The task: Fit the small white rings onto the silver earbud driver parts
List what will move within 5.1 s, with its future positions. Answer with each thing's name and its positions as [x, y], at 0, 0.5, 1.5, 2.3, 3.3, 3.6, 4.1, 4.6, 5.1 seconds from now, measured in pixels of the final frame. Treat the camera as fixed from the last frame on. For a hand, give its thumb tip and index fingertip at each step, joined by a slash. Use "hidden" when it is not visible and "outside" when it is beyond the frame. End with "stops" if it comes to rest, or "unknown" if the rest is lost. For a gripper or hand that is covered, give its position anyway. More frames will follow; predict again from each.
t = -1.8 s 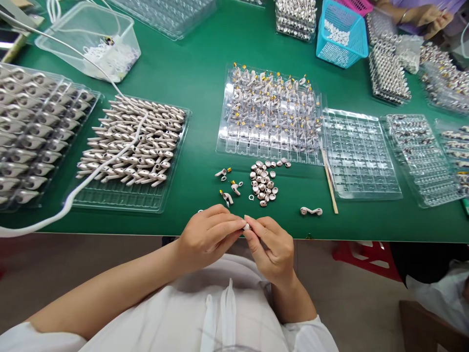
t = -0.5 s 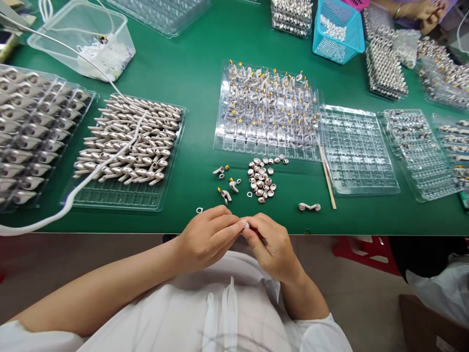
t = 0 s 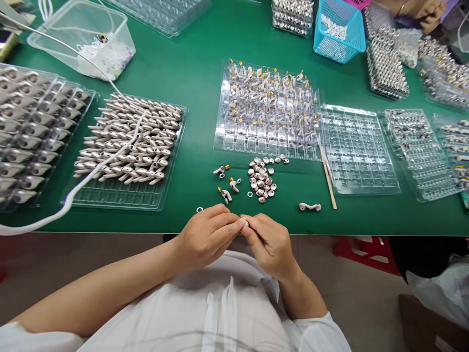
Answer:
left hand: [237, 230]/[246, 227] [231, 230]/[247, 224] [236, 229]/[247, 227] [241, 219]/[249, 209] [249, 226]/[250, 231] [248, 228]/[248, 236] [242, 227]/[247, 210] [239, 229]/[250, 227] [236, 234]/[254, 228]
right hand: [247, 231]/[238, 222] [246, 234]/[241, 217] [246, 233]/[241, 218] [253, 227]/[250, 209] [248, 234]/[246, 215] [245, 236]/[243, 215] [251, 235]/[247, 217] [252, 234]/[248, 214] [249, 236]/[244, 217]

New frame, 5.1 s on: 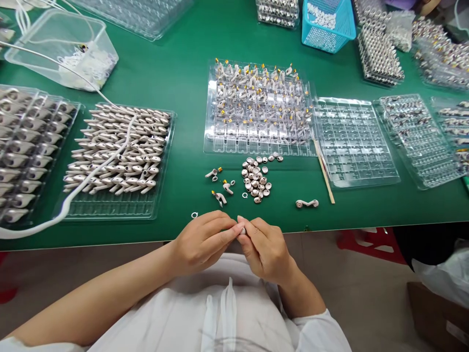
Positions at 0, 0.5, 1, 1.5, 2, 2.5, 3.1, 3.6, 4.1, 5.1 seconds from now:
silver earbud with white tip: [243, 230] [243, 231] [242, 230] [239, 229] [237, 227] [238, 227] [245, 218] [246, 218] [247, 222] [249, 221]
left hand: [230, 237]/[247, 230] [230, 238]/[248, 230] [229, 236]/[248, 229] [227, 233]/[244, 228] [229, 231]/[240, 228] [230, 229]/[242, 225] [238, 220]/[244, 219] [238, 219]/[246, 217] [236, 222]/[247, 221] [235, 223]/[247, 221]
right hand: [244, 238]/[237, 220] [245, 239]/[239, 239] [244, 237]/[241, 244] [241, 234]/[236, 244] [239, 232]/[234, 238] [240, 231]/[234, 231] [248, 228]/[244, 207] [251, 225]/[244, 207] [251, 227]/[245, 212] [252, 227]/[248, 212]

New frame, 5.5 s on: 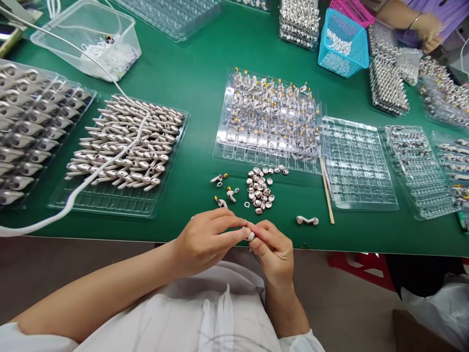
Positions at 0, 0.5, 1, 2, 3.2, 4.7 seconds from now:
left hand: [237, 236]/[250, 236] [237, 237]/[248, 238] [236, 238]/[248, 237] [239, 238]/[254, 232] [237, 235]/[253, 228] [248, 243]/[251, 239]

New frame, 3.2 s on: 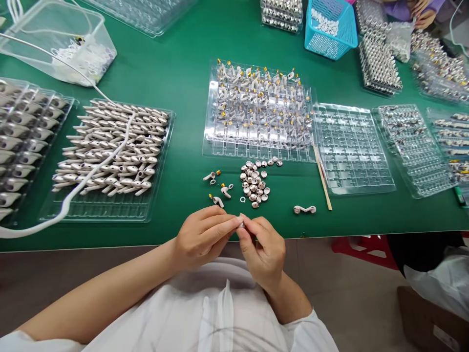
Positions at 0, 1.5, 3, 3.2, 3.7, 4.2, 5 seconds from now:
silver earbud with white tip: [242, 224] [240, 231] [238, 235] [238, 236] [240, 240] stops
left hand: [233, 229]/[247, 221] [244, 237]/[247, 233] [243, 237]/[238, 243] [245, 238]/[240, 243] [245, 251]/[252, 228] [241, 250]/[249, 229] [239, 245]/[247, 229]
right hand: [243, 232]/[240, 218] [248, 240]/[242, 220] [243, 246]/[240, 225] [244, 246]/[240, 227] [244, 248]/[238, 234] stops

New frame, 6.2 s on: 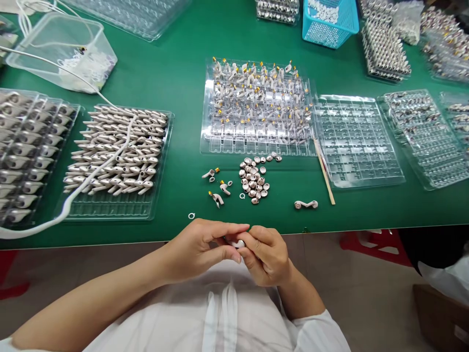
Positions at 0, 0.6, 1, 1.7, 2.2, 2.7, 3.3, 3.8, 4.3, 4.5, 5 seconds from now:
silver earbud with white tip: [238, 243] [240, 245] [239, 240] [206, 224] [57, 202] [63, 197] [70, 192] hidden hidden hidden hidden
silver earbud with stem: [300, 204] [300, 204] [300, 204] [300, 204] [300, 204] [300, 204] [300, 204] [300, 204] [301, 205] [298, 204] [260, 226]
left hand: [237, 252]/[252, 229] [237, 246]/[257, 231] [238, 245]/[255, 229] [199, 227]/[201, 225] [54, 210]/[50, 207] [59, 205]/[64, 205] [59, 203]/[63, 206] unknown
right hand: [244, 253]/[236, 239] [246, 254]/[236, 241] [245, 249]/[235, 235] [227, 236]/[220, 213] [241, 224]/[228, 211] [241, 220]/[231, 209] [241, 222]/[230, 211] [237, 224]/[228, 213] [305, 212]/[307, 204] [298, 208]/[297, 205] [265, 232]/[266, 225]

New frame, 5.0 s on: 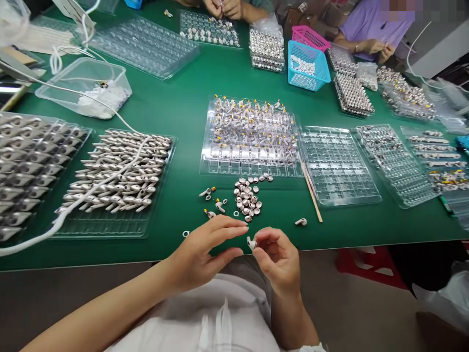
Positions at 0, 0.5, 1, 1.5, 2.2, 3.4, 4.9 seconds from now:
silver earbud with stem: [252, 243] [237, 242] [236, 240] [234, 242] [232, 246] [232, 252] [228, 257]
left hand: [236, 249]/[248, 232] [230, 247]/[237, 241] [224, 247]/[236, 239] [221, 248]/[235, 241] [224, 251]/[233, 245] [233, 253]/[233, 251] [228, 260]/[225, 262]
right hand: [257, 248]/[257, 242] [240, 252]/[240, 238] [237, 249]/[233, 229] [238, 249]/[231, 230] [235, 256]/[233, 233] [238, 258]/[233, 238] [233, 264]/[227, 246]

